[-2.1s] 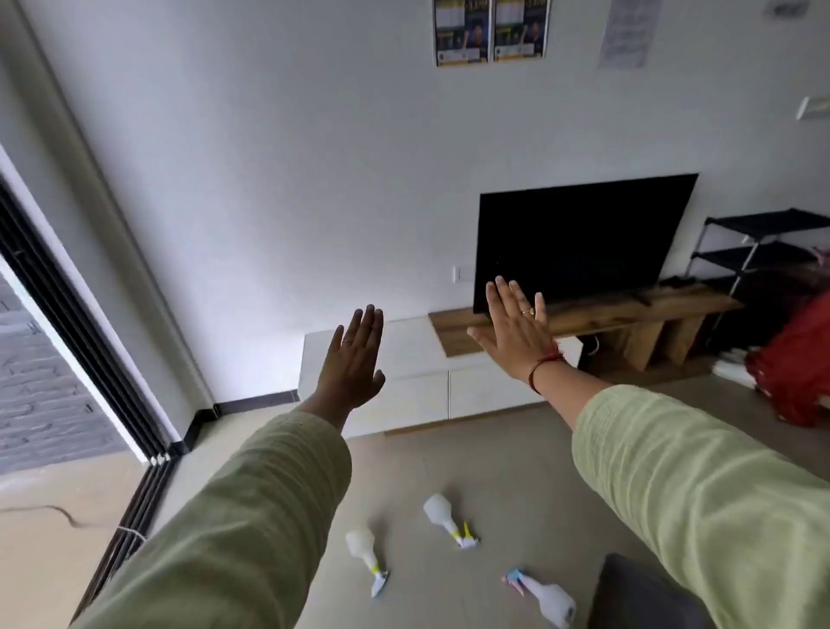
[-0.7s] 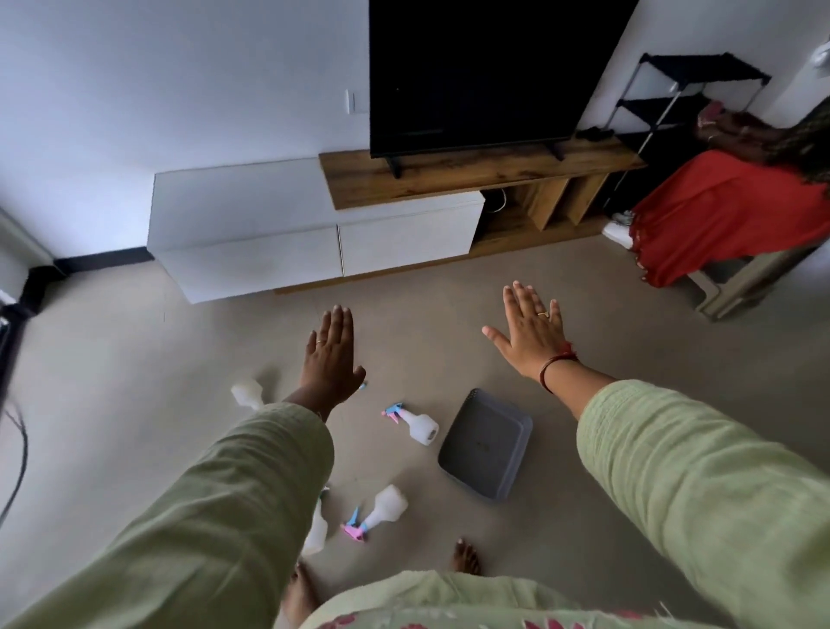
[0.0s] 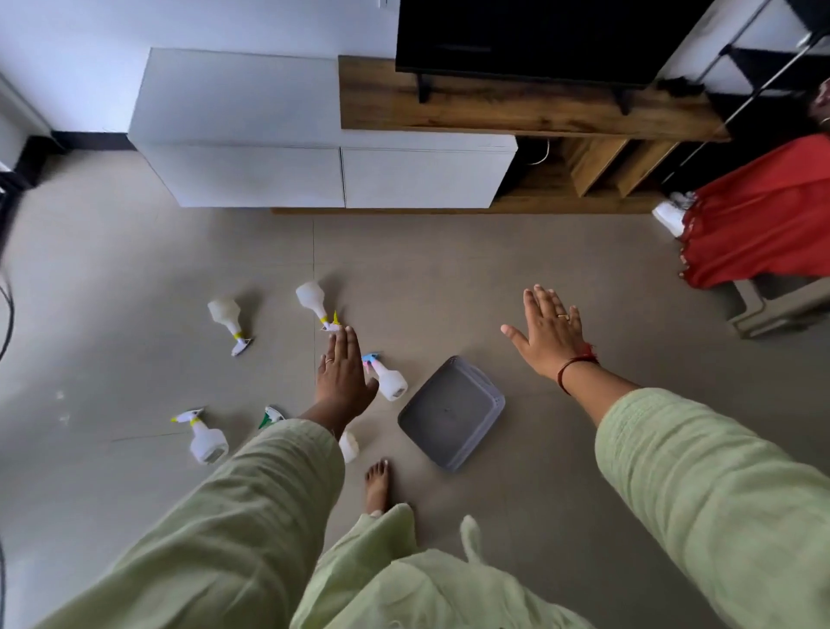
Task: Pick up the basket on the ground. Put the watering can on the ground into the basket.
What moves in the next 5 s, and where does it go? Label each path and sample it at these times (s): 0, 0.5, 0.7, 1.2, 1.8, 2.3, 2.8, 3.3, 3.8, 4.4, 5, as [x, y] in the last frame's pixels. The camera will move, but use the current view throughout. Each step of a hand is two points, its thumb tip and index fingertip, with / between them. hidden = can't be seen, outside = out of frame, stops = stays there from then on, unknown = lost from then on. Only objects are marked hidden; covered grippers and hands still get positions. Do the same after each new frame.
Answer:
gray perforated plastic basket: [451, 412] [451, 412] [451, 412] [451, 412] [449, 405] [441, 393] [370, 379] [325, 365] [243, 389] [153, 398] [122, 428]
left hand: [373, 373]/[343, 325] [402, 380]/[363, 358] [416, 385]/[377, 374] [431, 417]/[401, 417] [427, 429]/[416, 438] [410, 413]/[397, 419] [327, 398]/[309, 404] [269, 399]/[269, 409] [188, 436]/[188, 441] [117, 468]/[122, 464] [213, 475]/[214, 473]
right hand: [506, 322]/[530, 286] [502, 315]/[517, 288] [491, 329]/[501, 306] [478, 365]/[481, 345] [474, 383]/[474, 363] [475, 364]/[477, 350] [412, 352]/[417, 334] [371, 329]/[371, 314] [280, 336]/[281, 319] [179, 349]/[181, 324] [195, 411]/[200, 391]

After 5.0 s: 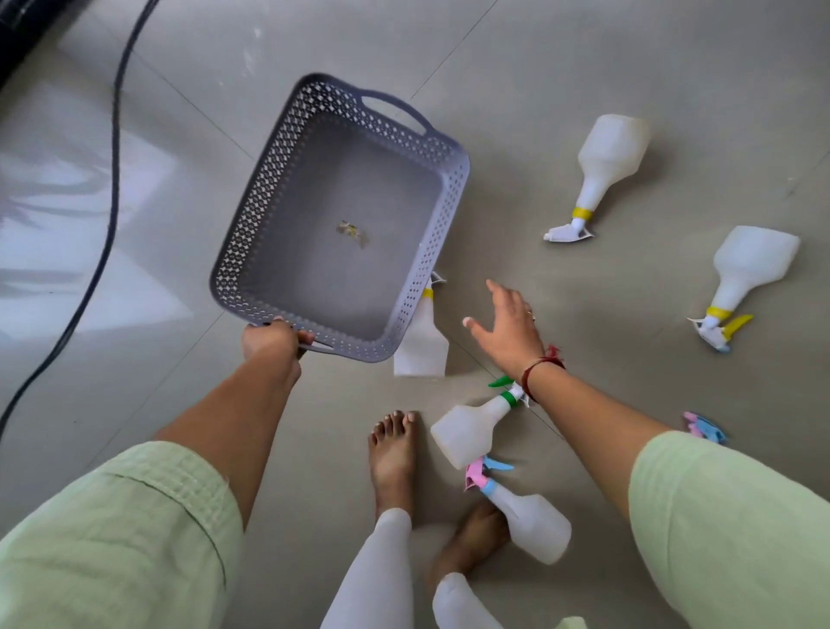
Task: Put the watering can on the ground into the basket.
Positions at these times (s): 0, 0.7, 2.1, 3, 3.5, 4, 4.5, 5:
gray perforated plastic basket: [342, 220] [340, 240] [425, 278] stops
white spray bottle with yellow nozzle: [421, 337] [456, 338] [418, 328] [418, 350] stops
white spray bottle with green trigger: [473, 427] [473, 427] [473, 427] [473, 427] [466, 428] [468, 439] [606, 323] [393, 271]
left hand: [402, 418]/[400, 403] [335, 364]/[335, 353] [450, 343]/[416, 327] [425, 353]/[405, 338] [409, 315]/[392, 304] [420, 439]/[413, 423] [395, 302]/[404, 303] [382, 303]/[374, 261]
right hand: [466, 318]/[491, 281] [449, 312]/[470, 308] [420, 327]/[408, 327] [524, 400]/[547, 397] [505, 384]/[520, 384] [513, 397]/[525, 386] [662, 314]/[670, 301] [431, 271]/[404, 275]

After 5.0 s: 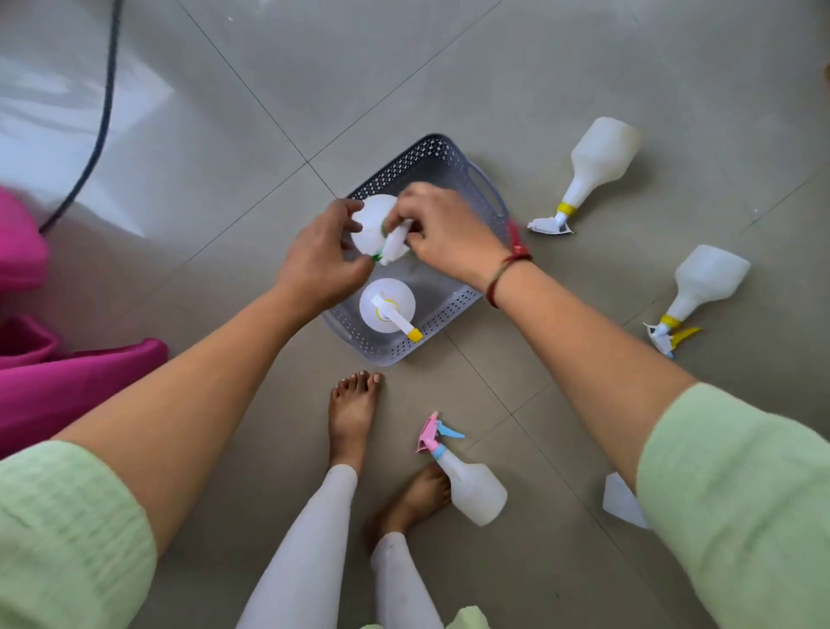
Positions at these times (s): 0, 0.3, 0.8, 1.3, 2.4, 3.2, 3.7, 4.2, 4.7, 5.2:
white spray bottle with green trigger: [380, 227] [348, 248] [337, 259] stops
spray bottle with pink head and blue trigger: [471, 485] [471, 485] [471, 485] [471, 485] [495, 455] [511, 258] [450, 268] [440, 273] [436, 273] [443, 276]
left hand: [365, 251]/[364, 212] [361, 268]/[348, 229] [336, 254]/[313, 250] [423, 259]/[397, 219] [459, 426]/[448, 405] [504, 272]/[516, 252] [431, 267]/[452, 224] [413, 279]/[423, 247] [407, 363]/[420, 316] [406, 365]/[427, 329]
right hand: [417, 229]/[390, 229] [368, 237]/[342, 238] [398, 220]/[383, 193] [529, 347]/[522, 338] [462, 434]/[452, 393] [507, 274]/[552, 215] [463, 262]/[472, 260] [449, 281]/[458, 275] [444, 276]/[451, 264] [451, 292]/[491, 247]

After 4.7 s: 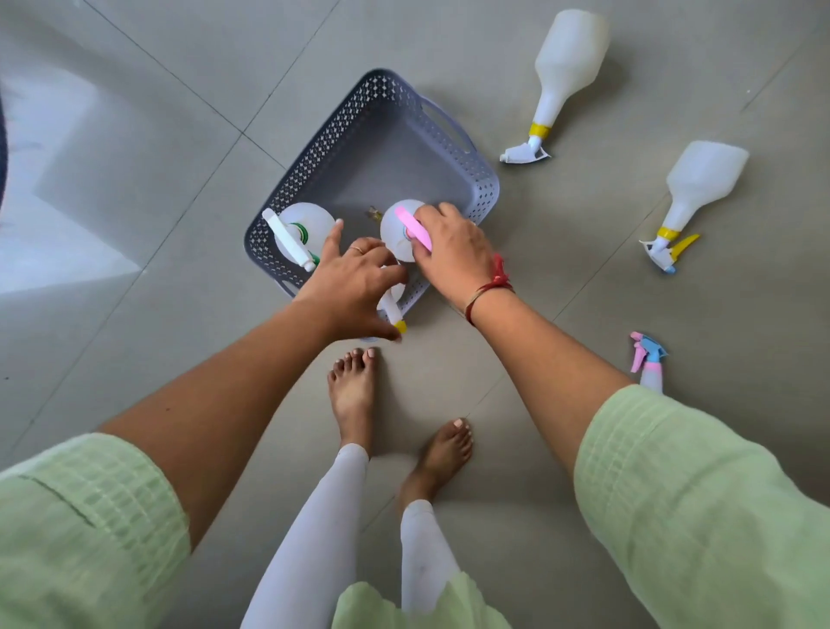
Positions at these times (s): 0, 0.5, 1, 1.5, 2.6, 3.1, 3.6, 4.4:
spray bottle with blue head and pink trigger: [651, 376] [651, 376] [651, 376] [673, 408] [628, 241] [479, 180] [484, 178] [547, 169]
left hand: [393, 334]/[398, 281] [391, 336]/[408, 294] [598, 334]/[607, 302] [660, 384]/[663, 348] [657, 183]/[623, 176] [468, 280]/[454, 267] [491, 159]/[467, 144] [552, 108]/[531, 116]
right hand: [414, 232]/[420, 217] [423, 248]/[458, 188] [646, 301]/[695, 279] [701, 386]/[722, 363] [627, 234]/[665, 152] [532, 177]/[528, 102] [509, 183]/[494, 109] [592, 196]/[582, 163]

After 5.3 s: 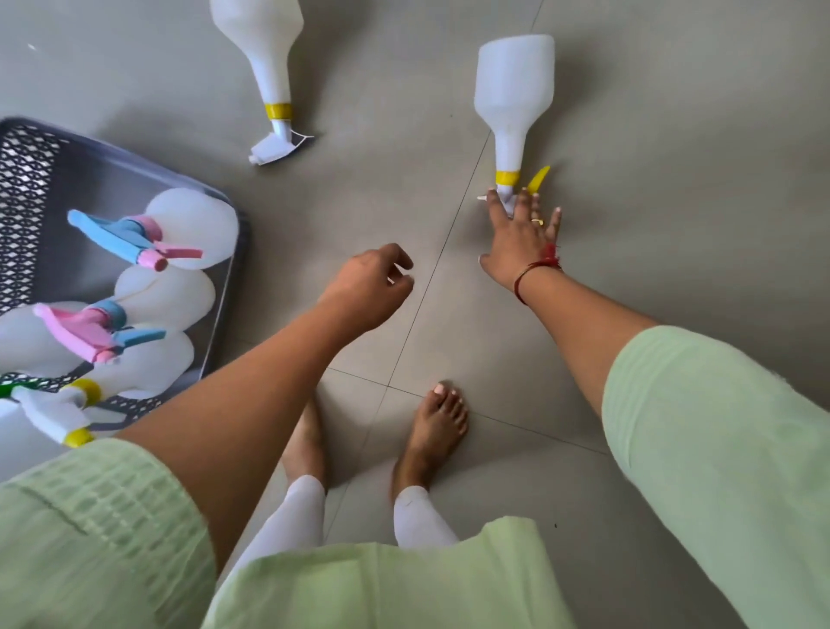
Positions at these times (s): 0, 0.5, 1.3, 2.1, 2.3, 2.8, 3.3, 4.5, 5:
spray bottle with yellow trigger and blue nozzle: [514, 101] [501, 180] [275, 78] [22, 185] [45, 193] [64, 183] [63, 193] stops
white spray bottle with yellow collar and white nozzle: [263, 32] [263, 32] [263, 32] [263, 32] [263, 32] [263, 32] [263, 32] outside outside
left hand: [405, 273]/[406, 264] [377, 301]/[378, 290] outside/[27, 110] outside outside outside [69, 37]/[71, 20] outside outside
right hand: [494, 250]/[494, 189] [478, 272]/[474, 260] [186, 44]/[208, 25] outside outside outside [199, 117]/[210, 67] [180, 13]/[170, 13] outside

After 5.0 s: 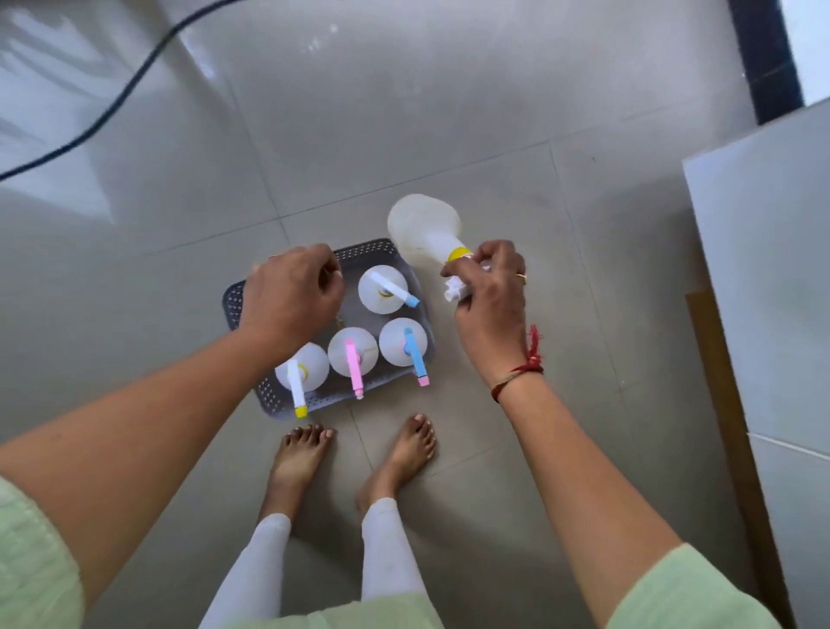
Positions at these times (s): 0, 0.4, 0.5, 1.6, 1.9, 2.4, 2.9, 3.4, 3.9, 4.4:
white spray bottle with yellow collar and white nozzle: [429, 233] [314, 267] [315, 288] [316, 291] [323, 301] [329, 307] stops
left hand: [335, 268]/[332, 265] [255, 299]/[262, 297] [242, 310]/[249, 307] [280, 320]/[258, 309] [269, 330]/[249, 318] [304, 372]/[249, 355] [296, 394]/[265, 362] [252, 370]/[225, 355] [236, 347]/[201, 344] [312, 414]/[313, 395]
right hand: [475, 290]/[448, 275] [350, 283]/[333, 287] [342, 292]/[328, 297] [297, 290]/[330, 266] [324, 291]/[334, 274] [349, 316]/[378, 310] [343, 356]/[361, 340] [481, 343]/[472, 353] [432, 323]/[444, 321] [415, 301]/[412, 305]

